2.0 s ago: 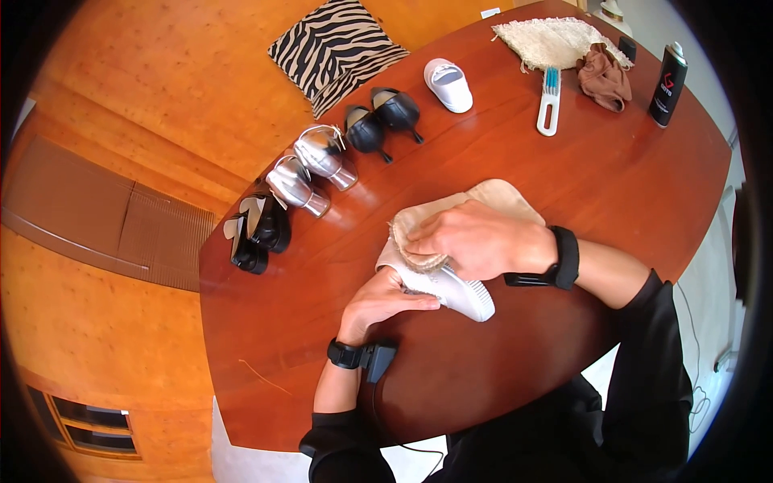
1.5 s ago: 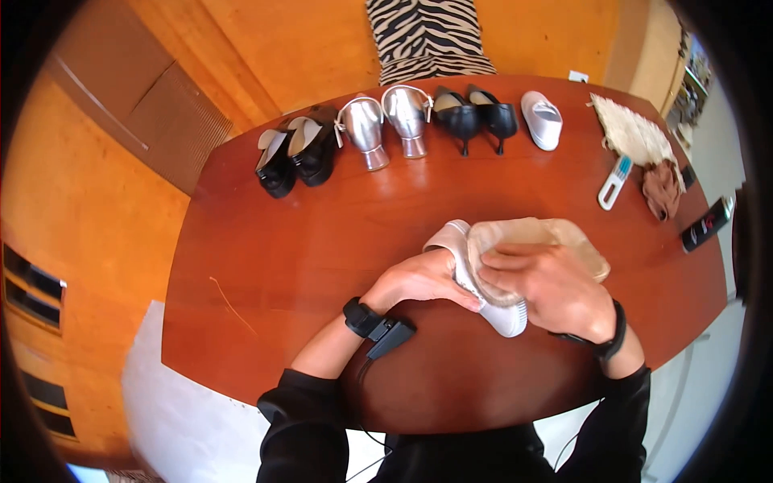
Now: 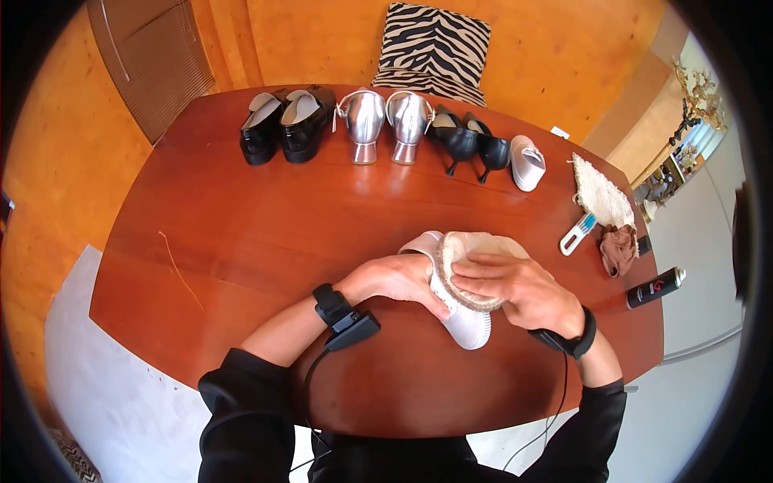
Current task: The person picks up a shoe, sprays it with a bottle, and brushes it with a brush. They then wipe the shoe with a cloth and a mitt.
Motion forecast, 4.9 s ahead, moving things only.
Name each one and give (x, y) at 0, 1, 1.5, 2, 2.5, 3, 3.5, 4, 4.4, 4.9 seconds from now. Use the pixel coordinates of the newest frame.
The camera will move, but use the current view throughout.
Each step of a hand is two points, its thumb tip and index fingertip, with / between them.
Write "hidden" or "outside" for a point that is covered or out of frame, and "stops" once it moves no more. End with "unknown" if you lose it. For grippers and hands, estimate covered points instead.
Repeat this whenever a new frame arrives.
white lace-up sneaker: (449, 296) (442, 286) (454, 270) (468, 268) (435, 269) (431, 283) (446, 283) (447, 285) (462, 292) (447, 304)
tan fleece polishing mitt: (486, 263) (521, 293) (523, 285) (523, 256) (533, 301) (508, 275) (524, 292) (524, 285) (524, 280) (512, 298)
left hand: (446, 320)/(460, 302) (443, 306)/(445, 285) (465, 291)/(462, 278) (464, 312)/(483, 290) (432, 300)/(451, 288) (420, 310)/(425, 307) (447, 325)/(446, 313) (443, 347)/(446, 315) (469, 343)/(467, 320) (479, 357)/(459, 328)
right hand: (507, 297)/(455, 278) (525, 324)/(493, 305) (519, 306)/(501, 283) (508, 277)/(488, 254) (509, 343)/(502, 323) (495, 293)/(467, 271) (505, 316)/(484, 288) (506, 310)/(482, 285) (507, 304)/(488, 274) (491, 327)/(481, 301)

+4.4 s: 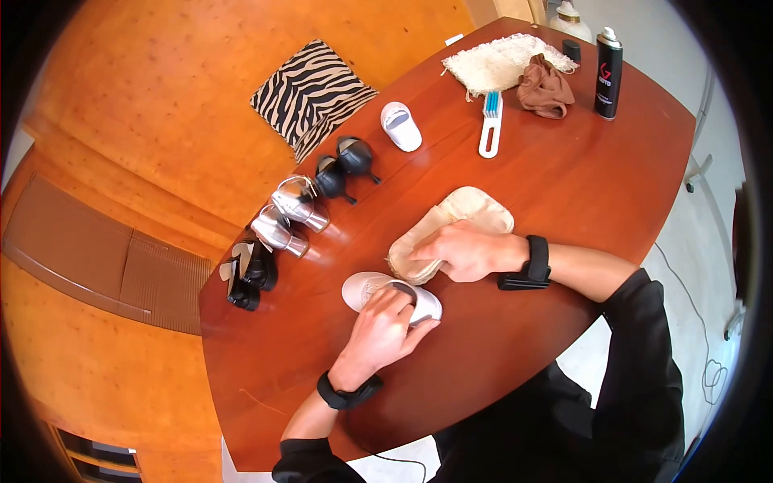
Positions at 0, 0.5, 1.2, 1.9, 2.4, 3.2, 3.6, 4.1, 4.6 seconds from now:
white lace-up sneaker: (391, 296) (389, 313) (379, 295) (376, 263) (429, 95) (446, 99) stops
white lace-up sneaker: (401, 126) (401, 126) (401, 126) (401, 126) (401, 126) (401, 126) (401, 126) (403, 123) (417, 139)
tan fleece polishing mitt: (449, 232) (434, 267) (447, 262) (453, 235) (447, 241) (449, 242) (465, 208) (558, 136) (567, 186)
left hand: (432, 326)/(413, 312) (447, 332)/(416, 321) (415, 309)/(407, 302) (398, 297)/(394, 289) (454, 98)/(442, 102) (462, 93)/(450, 88) (403, 83)/(390, 87) (417, 126)/(399, 113) (436, 153)/(419, 142)
right hand: (451, 264)/(412, 259) (432, 304)/(401, 294) (452, 290)/(418, 283) (448, 274)/(444, 273) (441, 281)/(440, 280) (425, 277)/(426, 279) (451, 239)/(449, 243) (558, 101)/(543, 93) (609, 128)/(612, 119)

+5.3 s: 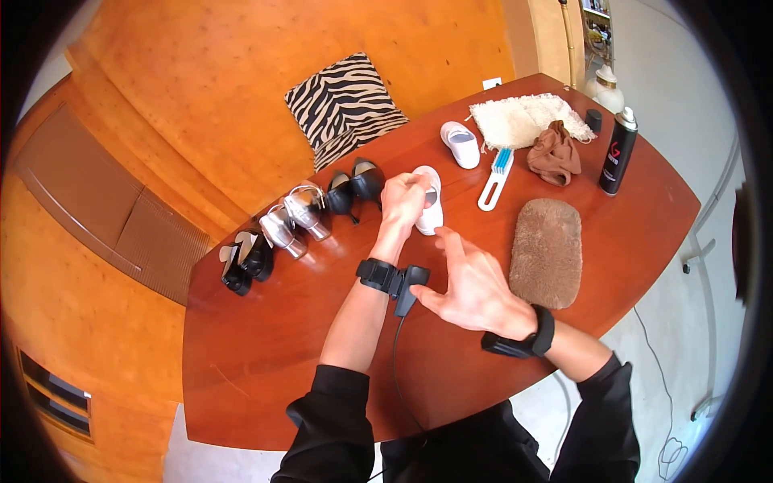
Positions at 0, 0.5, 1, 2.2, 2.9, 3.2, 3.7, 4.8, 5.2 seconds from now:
left hand: (429, 176)/(428, 185) (398, 181)/(393, 189) (417, 182)/(425, 185) (411, 172)/(420, 182) (481, 250)/(497, 273) (498, 276)/(506, 280) (495, 276)/(507, 275) (498, 246)/(506, 254) (434, 199)/(425, 198)
right hand: (423, 289)/(443, 239) (390, 281)/(392, 289) (396, 277)/(397, 283) (396, 290)/(393, 297) (496, 175)/(488, 188) (475, 184)/(472, 193) (445, 193)/(444, 193) (507, 162)/(510, 164) (630, 145)/(663, 140)

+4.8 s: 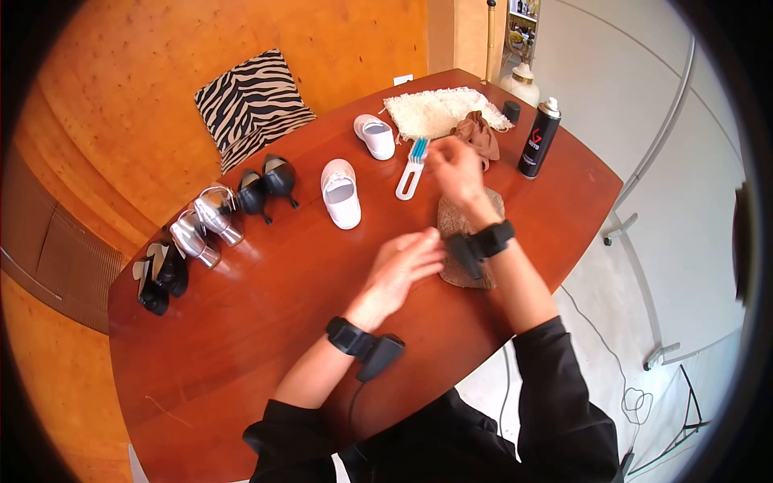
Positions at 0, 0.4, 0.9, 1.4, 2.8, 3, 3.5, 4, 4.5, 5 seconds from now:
white lace-up sneaker: (341, 193) (341, 193) (339, 218) (325, 243) (288, 257) (285, 259) (290, 257) (297, 255) stops
black spray can: (539, 140) (539, 140) (537, 139) (459, 160) (320, 240) (337, 264) (353, 305) (353, 296) (317, 268) (303, 270)
left hand: (427, 231)/(434, 239) (353, 191)/(342, 191) (355, 223)/(343, 227) (359, 282)/(333, 266) (327, 291)/(306, 291) (313, 280)/(304, 287) (297, 263)/(296, 273) (265, 246)/(295, 247) (338, 291)/(319, 283) (340, 280)/(324, 267)
right hand: (429, 149)/(431, 151) (553, 131)/(587, 126) (531, 118)/(565, 104) (449, 144)/(448, 63) (301, 232)/(251, 199) (318, 266)/(268, 228) (335, 308)/(284, 270) (336, 298)/(285, 256) (303, 280)/(253, 250) (293, 288)/(239, 268)

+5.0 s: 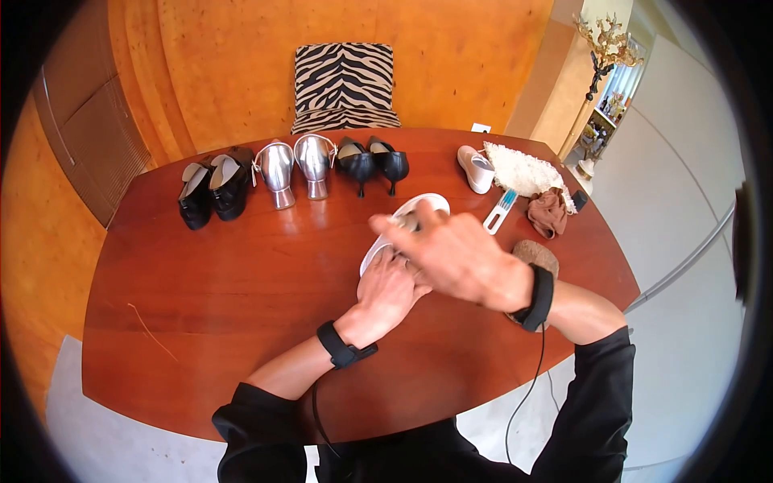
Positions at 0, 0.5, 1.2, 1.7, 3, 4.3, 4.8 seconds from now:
white lace-up sneaker: (394, 232) (409, 233) (419, 249) (425, 256) (406, 261) (394, 253) (393, 249)
black spray can: (441, 251) (581, 216) (600, 236) stops
white brush with blue bristles: (500, 211) hidden hidden hidden (505, 212) (422, 242) (424, 239)
left hand: (434, 276)/(420, 259) (429, 263)/(400, 270) (433, 278)/(416, 278) (441, 286)/(422, 287) (426, 294)/(402, 285) (413, 283)/(397, 264) (414, 291)/(395, 268)
right hand: (422, 263)/(382, 221) (579, 193)/(607, 171) (605, 213)/(629, 209) (607, 215)/(633, 213) (502, 226)/(501, 229) (444, 268)/(444, 249) (449, 263)/(450, 247)

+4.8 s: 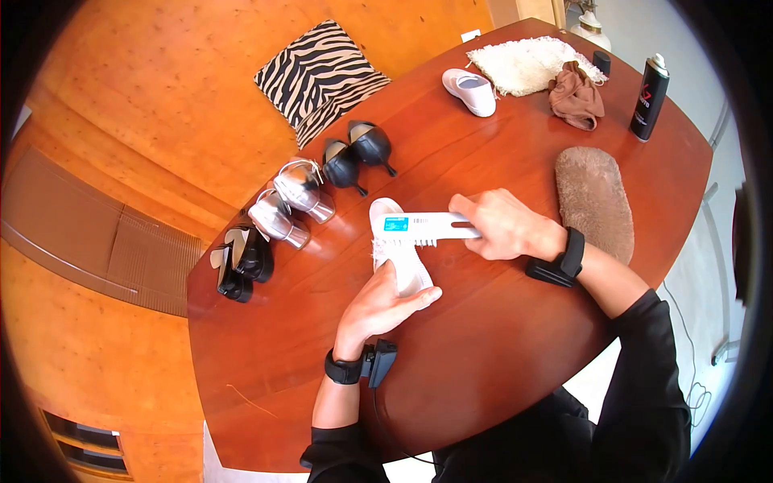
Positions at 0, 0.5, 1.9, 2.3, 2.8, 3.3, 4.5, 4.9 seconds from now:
white lace-up sneaker: (400, 251) (399, 250) (405, 261) (403, 259) (389, 259) (387, 260) (394, 256) (400, 256)
white brush with blue bristles: (425, 226) (425, 235) (431, 248) (434, 239) (439, 224) (442, 216) (444, 207) (439, 215)
left hand: (438, 291)/(416, 266) (436, 300)/(417, 256) (352, 260)/(410, 258) (374, 261)/(404, 266) (413, 289)/(375, 304) (392, 272)/(378, 288) (409, 283)/(391, 295) (416, 298)/(397, 298)

